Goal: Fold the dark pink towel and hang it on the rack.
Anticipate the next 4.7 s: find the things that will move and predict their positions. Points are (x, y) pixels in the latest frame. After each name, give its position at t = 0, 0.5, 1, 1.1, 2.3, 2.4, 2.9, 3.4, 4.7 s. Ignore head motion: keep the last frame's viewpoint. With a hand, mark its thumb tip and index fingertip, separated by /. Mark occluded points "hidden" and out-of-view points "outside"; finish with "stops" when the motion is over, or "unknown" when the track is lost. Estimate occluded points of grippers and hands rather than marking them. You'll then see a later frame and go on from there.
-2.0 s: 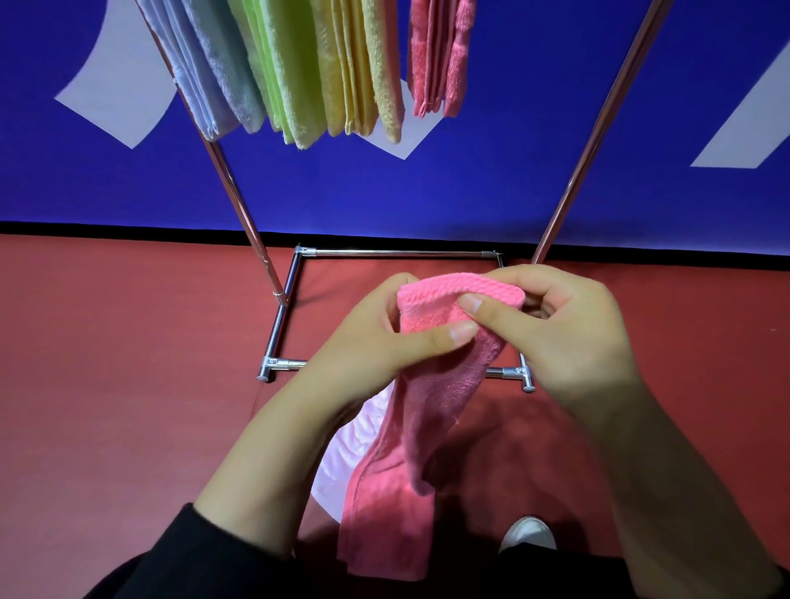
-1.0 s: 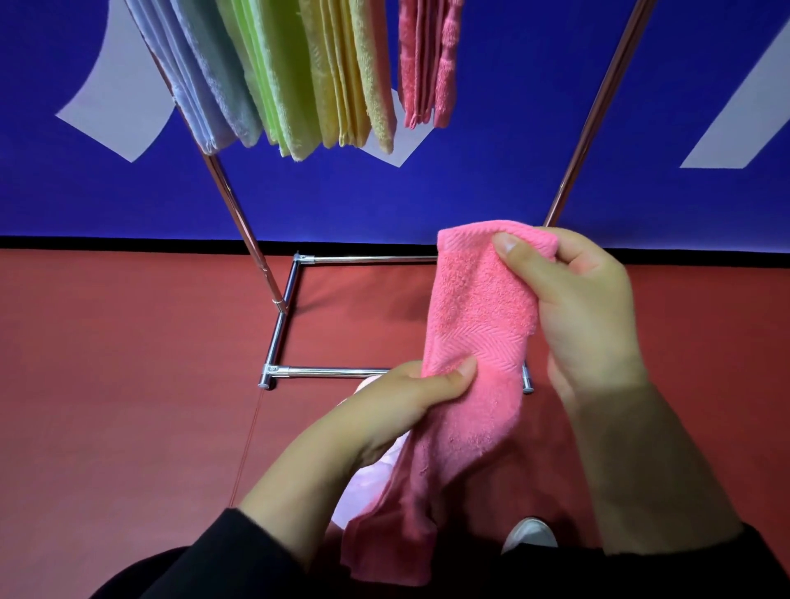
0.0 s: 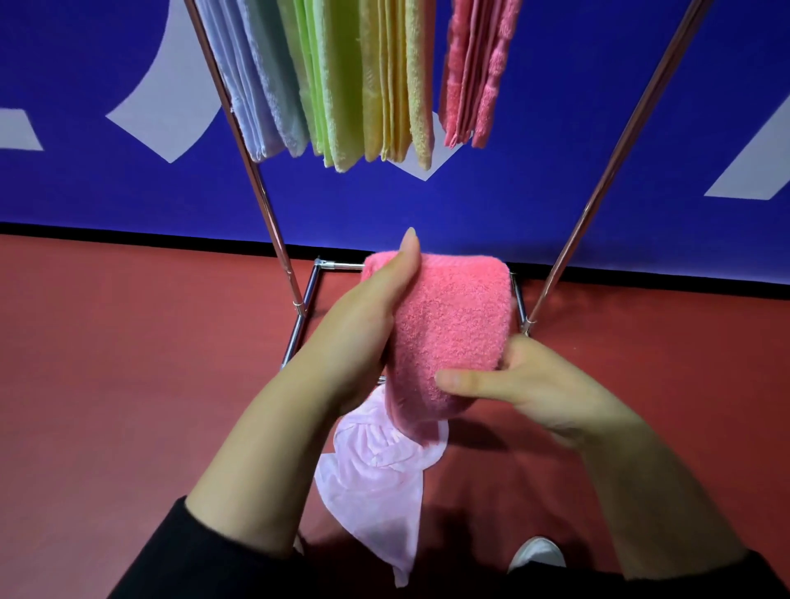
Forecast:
dark pink towel: (447, 333) (436, 370) (427, 377) (429, 370) (451, 439) (441, 432) (453, 383) (480, 426) (486, 390)
left hand: (425, 242)/(463, 280) (406, 235)/(481, 267) (332, 272)/(385, 276) (340, 287)/(386, 296) (485, 329)/(448, 368) (482, 321)/(433, 353) (407, 268)/(368, 323) (466, 290)/(468, 383) (467, 322)/(484, 358)
right hand: (430, 392)/(422, 355) (425, 426)/(405, 385) (476, 409)/(429, 385) (489, 394)/(436, 371) (449, 402)/(430, 416) (445, 404)/(430, 416) (527, 362)/(473, 367) (474, 381)/(453, 386) (526, 321)/(477, 323)

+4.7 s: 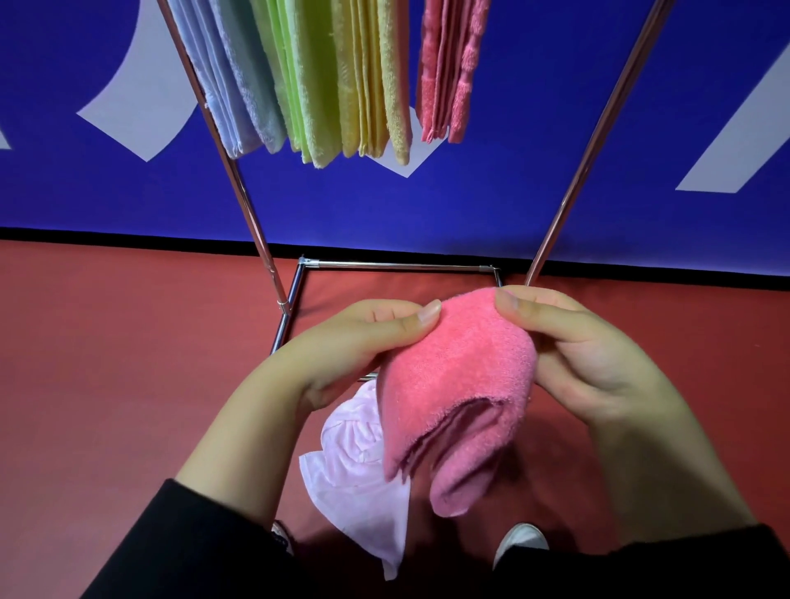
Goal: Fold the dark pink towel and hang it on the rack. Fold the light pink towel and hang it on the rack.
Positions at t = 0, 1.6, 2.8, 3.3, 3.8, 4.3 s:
dark pink towel: (459, 377) outside outside (541, 15) outside outside

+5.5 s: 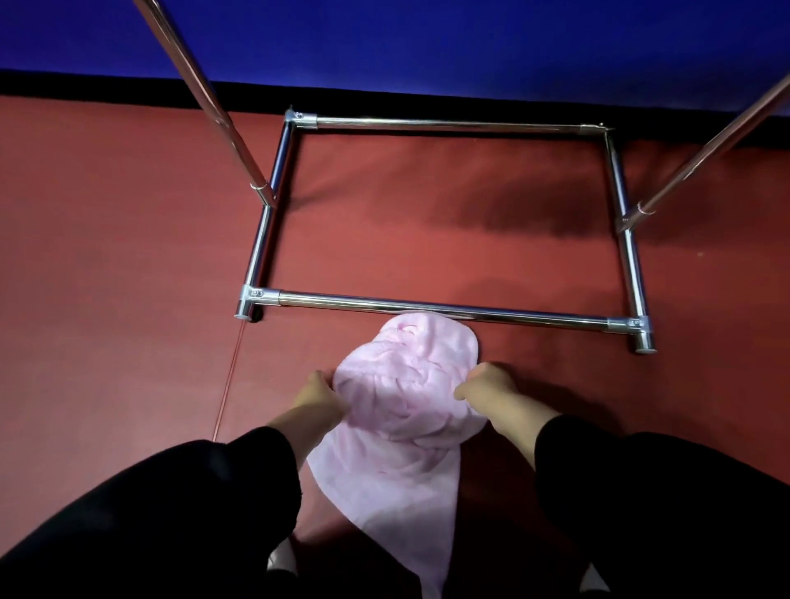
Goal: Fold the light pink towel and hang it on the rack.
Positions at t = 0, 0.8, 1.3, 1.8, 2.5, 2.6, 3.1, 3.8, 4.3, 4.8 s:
light pink towel: (401, 426) (417, 380) (463, 305) (456, 301) (457, 309) (456, 309) (454, 309) (460, 310) (448, 314) (436, 326)
left hand: (351, 404)/(346, 390) (406, 322)/(412, 335) (376, 351)/(381, 354) (423, 389)/(424, 380) (415, 372)/(423, 396) (420, 389)/(421, 395) (419, 368)/(423, 366) (437, 388)/(425, 364) (371, 363)/(362, 352) (358, 431)/(378, 432)
right hand: (454, 388)/(467, 387) (413, 415)/(424, 393) (461, 350)/(473, 350) (417, 363)/(424, 361) (440, 387)/(430, 373) (438, 389)/(428, 382) (428, 398)/(432, 383) (459, 338)/(460, 341) (467, 400)/(482, 396) (464, 380)/(468, 381)

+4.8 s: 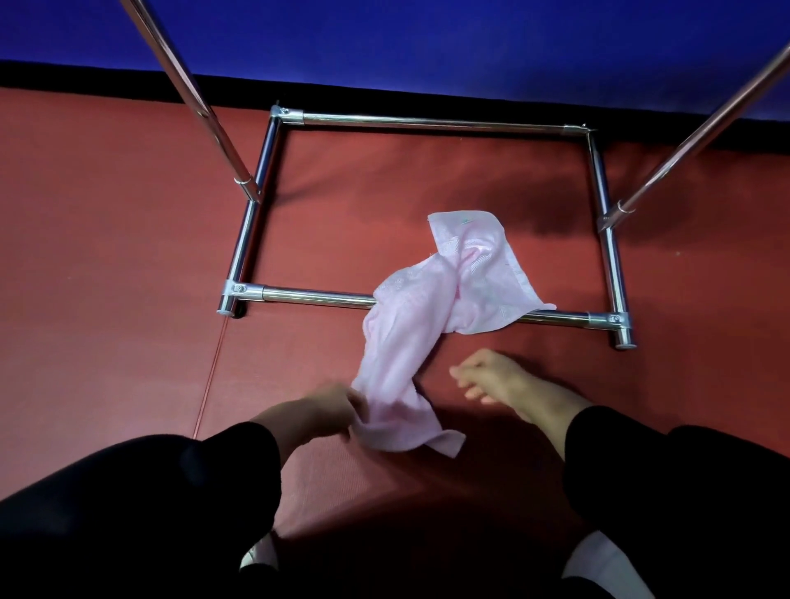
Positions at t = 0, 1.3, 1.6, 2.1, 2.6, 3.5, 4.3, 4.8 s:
light pink towel: (420, 321) (427, 407) (423, 428) (425, 433) (429, 428) (457, 404) hidden hidden
left hand: (341, 426)/(361, 427) (372, 373)/(386, 370) (363, 381)/(367, 374) (394, 364)/(399, 344) (402, 364)/(389, 375) (309, 252)/(305, 287) unknown
right hand: (448, 375)/(452, 376) (424, 423)/(418, 427) (468, 403)/(471, 417) (469, 402)/(483, 390) (477, 374)/(492, 380) (622, 290)/(646, 293) unknown

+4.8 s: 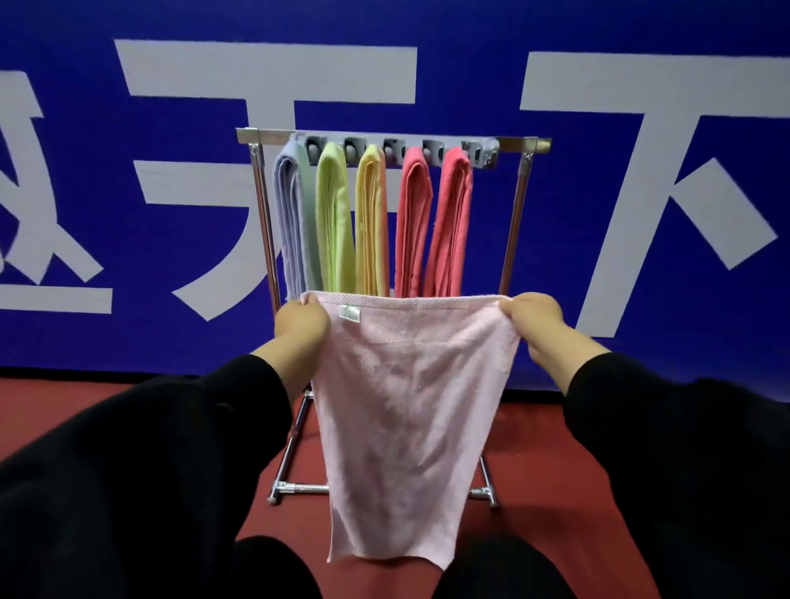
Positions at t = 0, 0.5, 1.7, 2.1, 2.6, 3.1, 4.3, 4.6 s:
light pink towel: (405, 420) (391, 472) (389, 441) (390, 439) (396, 439) (395, 441) (381, 437) (383, 435)
right hand: (498, 305)/(498, 310) (425, 381)/(425, 385) (409, 375)/(404, 375) (394, 382)/(398, 381) (402, 381)/(406, 380) (400, 382)/(406, 380) (408, 396)/(411, 378) (416, 386)/(419, 387)

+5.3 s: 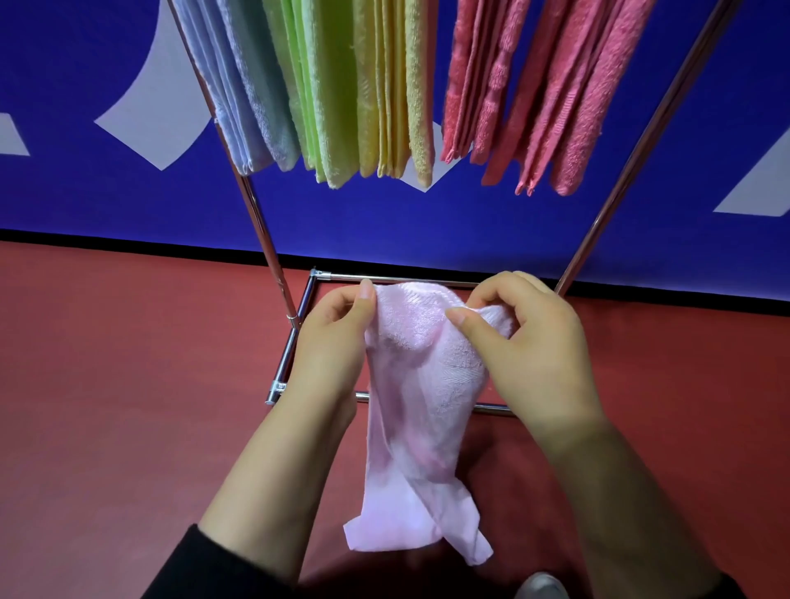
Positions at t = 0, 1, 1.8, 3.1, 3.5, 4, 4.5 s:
light pink towel: (417, 420) (406, 418) (421, 417) hidden outside (426, 476) (425, 484)
right hand: (452, 311)/(469, 317) (454, 349)/(460, 359) (505, 353)/(489, 342) unknown

